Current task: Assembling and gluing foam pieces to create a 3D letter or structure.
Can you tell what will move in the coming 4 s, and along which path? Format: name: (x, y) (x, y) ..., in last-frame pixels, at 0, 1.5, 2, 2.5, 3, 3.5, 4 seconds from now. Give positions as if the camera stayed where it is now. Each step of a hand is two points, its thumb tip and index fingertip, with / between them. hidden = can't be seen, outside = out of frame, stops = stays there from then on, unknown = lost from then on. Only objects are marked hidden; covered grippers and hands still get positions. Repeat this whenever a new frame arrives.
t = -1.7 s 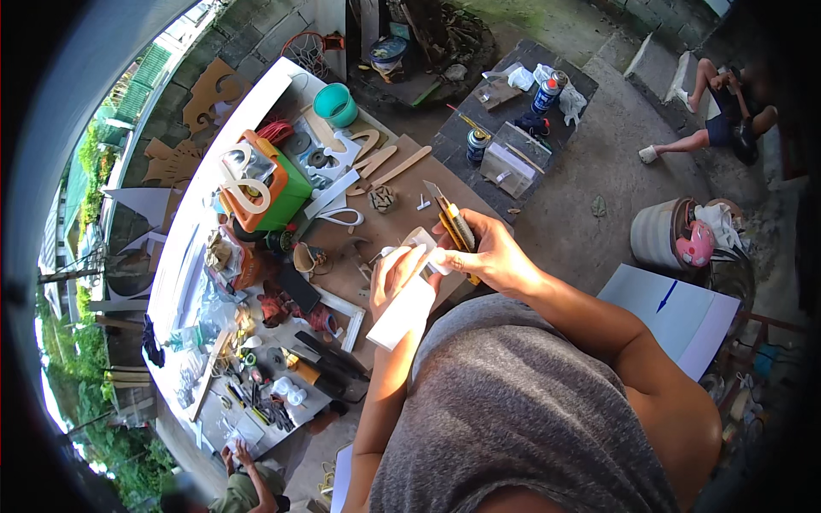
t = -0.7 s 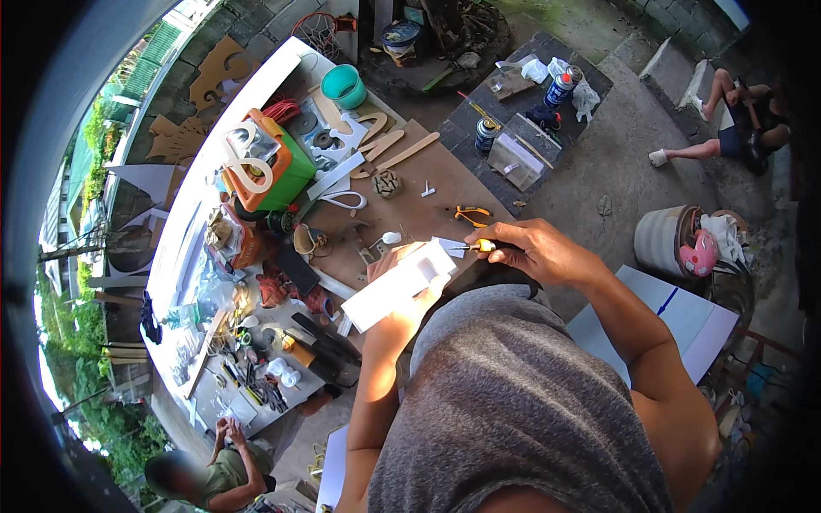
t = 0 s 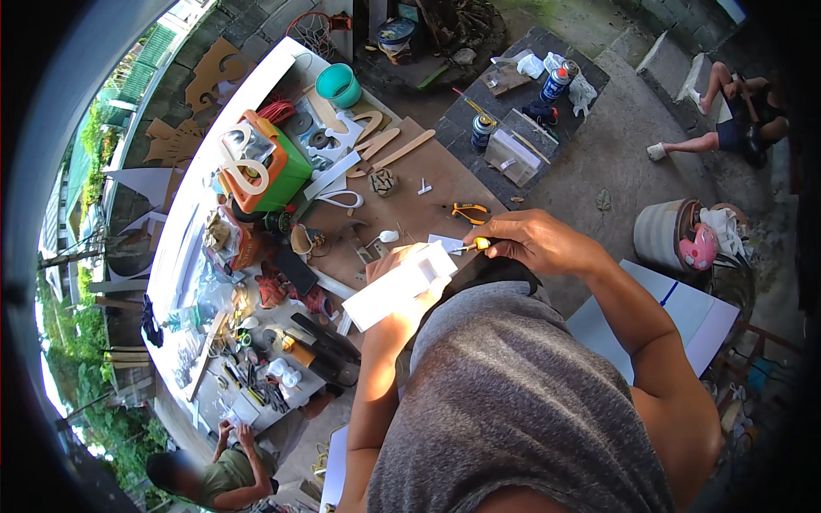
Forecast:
white 3D foam letter: (403, 283) (403, 284) (402, 283) (402, 283) (403, 279) (388, 251) (378, 250)
yellow and black utility knife: (485, 242) (490, 253) (492, 246) (491, 241) (499, 233) (480, 249) (484, 247)
left hand: (438, 283)/(428, 249) (439, 284)/(426, 253) (440, 285)/(425, 253) (440, 284)/(425, 253) (439, 280)/(423, 257) (422, 250)/(409, 233) (412, 248)/(403, 243)
right hand: (492, 253)/(471, 236) (496, 257)/(474, 243) (497, 256)/(478, 241) (495, 257)/(473, 240) (497, 236)/(480, 238) (474, 252)/(473, 257) (476, 250)/(478, 256)

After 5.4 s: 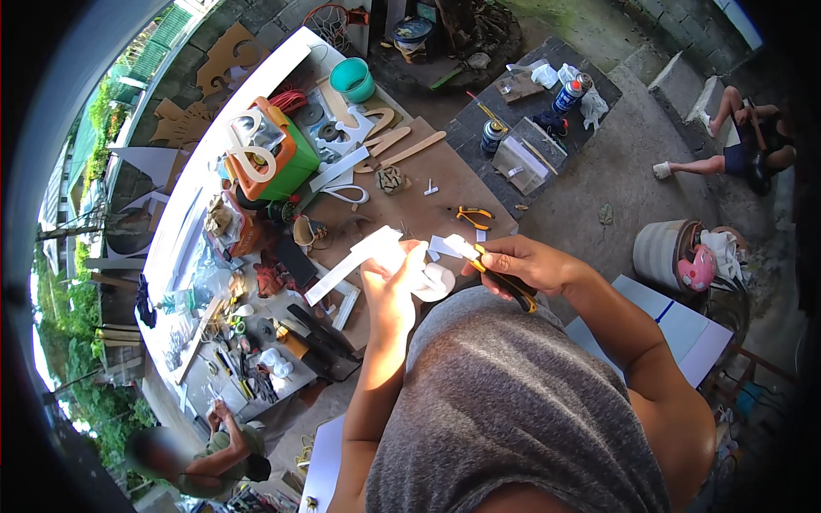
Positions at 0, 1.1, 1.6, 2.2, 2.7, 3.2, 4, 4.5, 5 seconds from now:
white 3D foam letter: (382, 251) (380, 295) (427, 298) (425, 294) (426, 276) (432, 294) (449, 303) (425, 283) (439, 292)
yellow and black utility knife: (495, 272) (485, 233) (502, 226) (496, 222) (471, 230) (515, 204) (492, 233) (472, 237) (496, 222)
left hand: (418, 248)/(417, 247) (483, 250)/(481, 222) (454, 276)/(444, 256) (467, 273)/(445, 250) (460, 276)/(451, 250) (464, 286)/(442, 252) (459, 275)/(436, 255) (466, 282)/(456, 268) (460, 278)/(449, 250)
right hand: (483, 255)/(467, 274) (474, 244)/(474, 247) (479, 236)/(471, 216) (470, 235)/(464, 217) (453, 266)/(461, 209) (485, 207)/(495, 178) (464, 249)/(460, 217) (458, 272)/(458, 225) (469, 230)/(468, 206)

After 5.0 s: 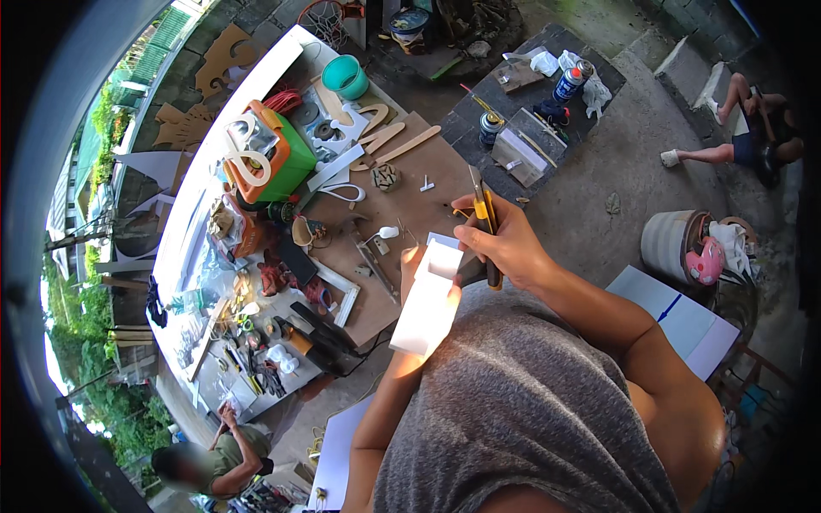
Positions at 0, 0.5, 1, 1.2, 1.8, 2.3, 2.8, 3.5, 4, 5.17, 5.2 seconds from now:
white 3D foam letter: (430, 295) (422, 304) (424, 307) (427, 308) (394, 298) (379, 308) (377, 319) (367, 319) (350, 308) (355, 292) (356, 291)
yellow and black utility knife: (486, 223) (480, 238) (487, 229) (480, 241) (505, 227) (497, 234) (462, 193) stops
left hand: (452, 280)/(439, 253) (450, 276)/(435, 254) (450, 284)/(435, 260) (451, 283)/(439, 261) (431, 288)/(412, 272) (415, 311)/(403, 303) (395, 325)/(396, 313) (377, 320)/(378, 300) (351, 306)/(357, 289) (379, 290)/(374, 276) (385, 287)/(379, 271)
right hand: (457, 233)/(457, 207) (454, 257)/(448, 226) (461, 244)/(452, 219) (454, 263)/(446, 235) (494, 262)/(485, 230) (491, 253)/(488, 228) (461, 191)/(456, 165) (463, 188)/(457, 169) (394, 275)/(360, 266) (452, 233)/(437, 219) (456, 230)/(441, 214)

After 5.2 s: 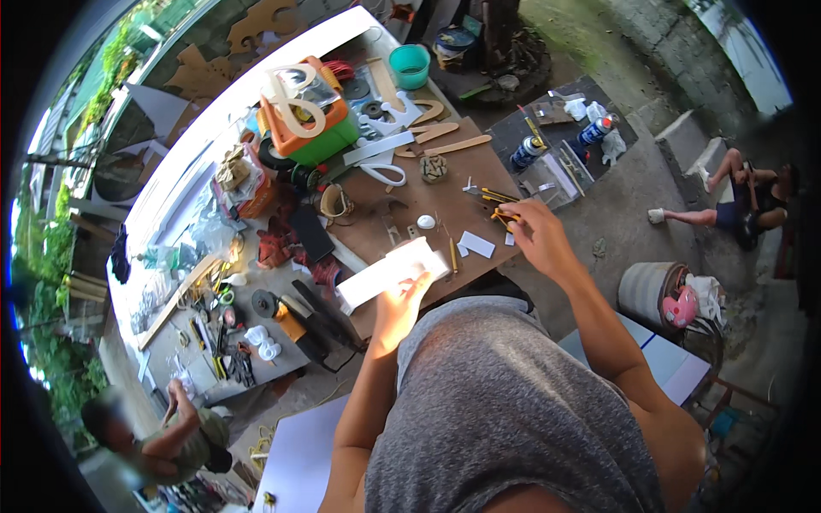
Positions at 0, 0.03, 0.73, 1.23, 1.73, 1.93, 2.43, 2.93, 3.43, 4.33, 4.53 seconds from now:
white 3D foam letter: (395, 272) (399, 270) (474, 232) (485, 243) (479, 263) (455, 269) (396, 259) (367, 254) stops
thin metal rod tool: (571, 173) (571, 173) (571, 173) (571, 173) (563, 151) (557, 152) (557, 162) (456, 257) (437, 261) stops
left hand: (425, 272)/(418, 259) (435, 269)/(426, 253) (513, 238)/(497, 219) (506, 248)/(496, 244) (510, 276)/(492, 260) (493, 271)/(474, 258) (425, 241)/(413, 234) (386, 234)/(361, 222) (377, 213)/(351, 197) (381, 213)/(357, 198) (385, 216)/(359, 199)
right hand: (509, 227)/(500, 210) (513, 225)/(504, 207) (538, 210)/(529, 188) (557, 171)/(557, 162) (546, 169)/(550, 159) (544, 171)/(549, 163) (558, 185)/(555, 182) (534, 270)/(533, 263) (516, 277)/(515, 270) stops

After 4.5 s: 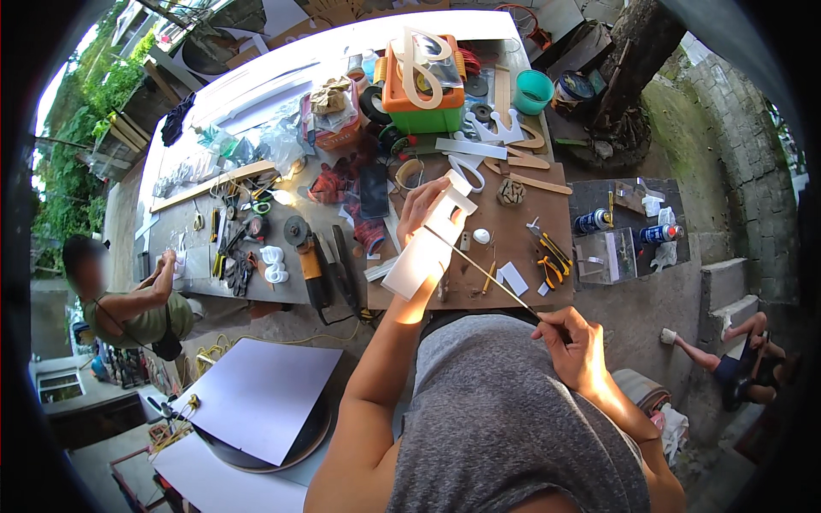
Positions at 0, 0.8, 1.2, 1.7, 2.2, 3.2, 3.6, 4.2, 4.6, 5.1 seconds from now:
white 3D foam letter: (432, 236) (433, 237) (435, 237) (434, 238) (434, 237) (381, 256) (373, 252) (395, 241) (421, 234) (444, 232)
thin metal rod tool: (491, 277) (494, 281) (496, 282) (493, 282) (493, 280) (435, 282) (422, 279) (449, 276) (485, 272) (620, 242)
left hand: (463, 213)/(451, 186) (464, 214)/(455, 187) (464, 216)/(454, 188) (462, 216)/(450, 187) (463, 215)/(452, 189) (396, 227)/(371, 204) (392, 225)/(369, 203) (425, 219)/(408, 196) (423, 220)/(430, 195) (466, 243)/(460, 220)
right hand: (543, 324)/(544, 316) (543, 327)/(544, 319) (545, 327)/(545, 319) (544, 329)/(544, 322) (543, 324)/(544, 320) (503, 310)/(503, 307) (494, 312)/(493, 307) (509, 316)/(508, 311) (534, 315)/(533, 312) (613, 260)/(612, 258)

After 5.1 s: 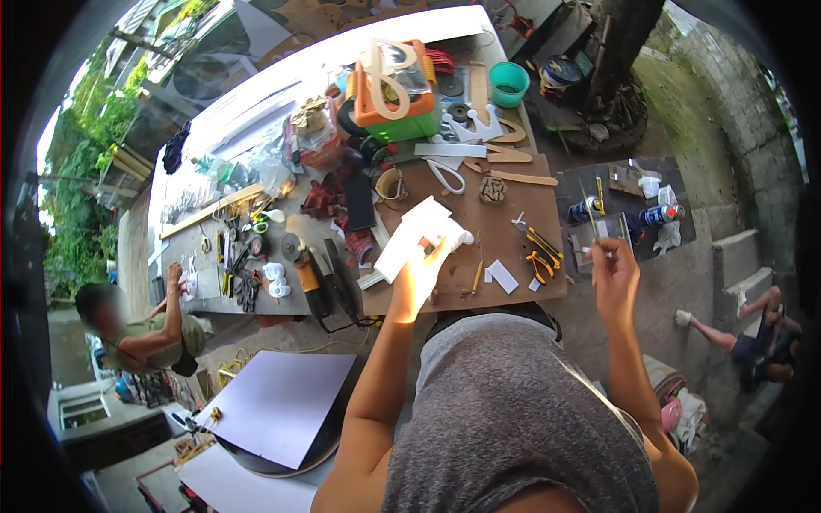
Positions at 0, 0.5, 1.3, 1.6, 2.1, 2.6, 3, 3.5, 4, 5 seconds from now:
white 3D foam letter: (419, 239) (436, 280) (433, 295) (433, 298) (433, 304) (430, 303) (428, 304) (466, 307) (452, 299) (386, 308)
thin metal rod tool: (595, 233) (620, 233) (619, 238) stops
left hand: (443, 248)/(434, 226) (454, 302)/(438, 260) (451, 317)/(440, 285) (454, 321)/(437, 286) (453, 328)/(446, 311) (452, 326)/(445, 308) (451, 327)/(444, 309) (473, 348)/(465, 291) (452, 331)/(430, 271) (391, 330)/(385, 288)
right hand: (595, 251)/(594, 249) (606, 238)/(609, 236) (599, 235)/(602, 232) (598, 234)/(602, 230) (598, 235)/(602, 229) (598, 234)/(603, 229) (598, 234)/(606, 227) (498, 252)/(478, 242) (456, 267)/(444, 247) (367, 278)/(385, 258)

